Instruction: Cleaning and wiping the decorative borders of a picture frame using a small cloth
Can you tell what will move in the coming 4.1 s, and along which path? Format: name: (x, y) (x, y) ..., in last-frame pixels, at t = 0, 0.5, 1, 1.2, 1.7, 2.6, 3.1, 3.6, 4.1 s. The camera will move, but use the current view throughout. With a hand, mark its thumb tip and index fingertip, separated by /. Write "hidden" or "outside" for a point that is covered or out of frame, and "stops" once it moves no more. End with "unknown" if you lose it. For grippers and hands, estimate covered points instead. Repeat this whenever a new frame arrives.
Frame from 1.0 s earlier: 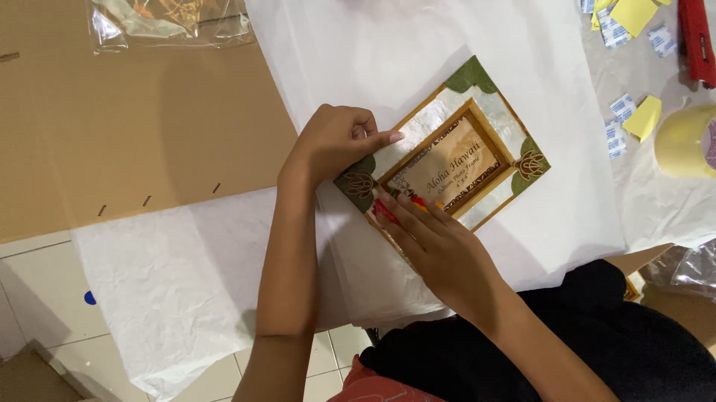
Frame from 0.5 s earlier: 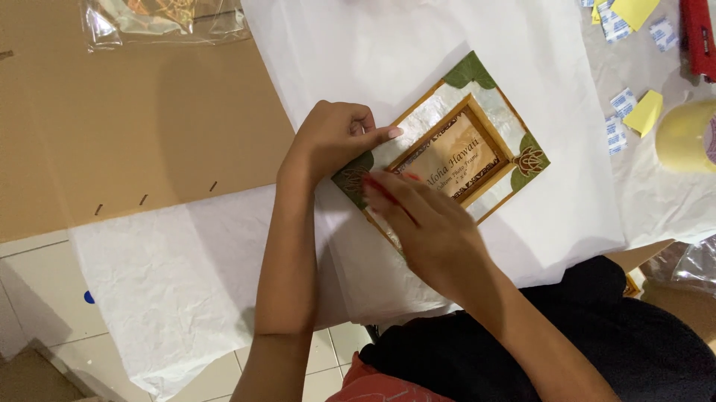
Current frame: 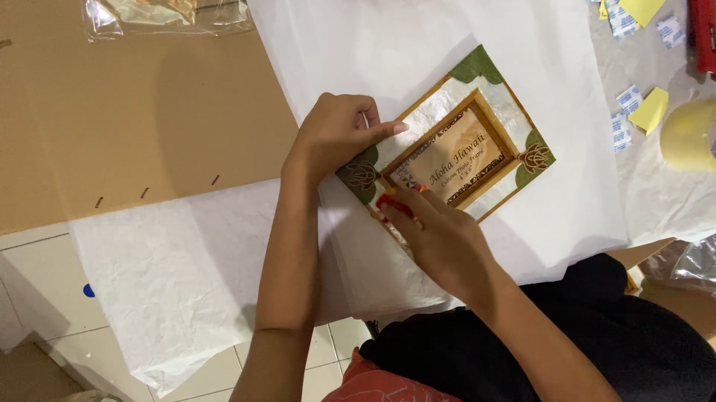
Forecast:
small red multicolored cloth: (396, 204) (426, 224) (413, 212) (415, 202) (405, 190) (392, 191) (406, 199) (412, 226) (452, 199)
left hand: (401, 126)/(377, 135) (395, 104)/(373, 119) (397, 103)/(374, 120) stops
right hand: (402, 215)/(392, 210) (442, 229)/(425, 236) (411, 221)/(400, 220) (414, 209)/(405, 205) (406, 201)/(394, 196) (403, 203)/(383, 193) (406, 215)/(397, 213) (420, 234)/(402, 235) (465, 203)/(447, 200)

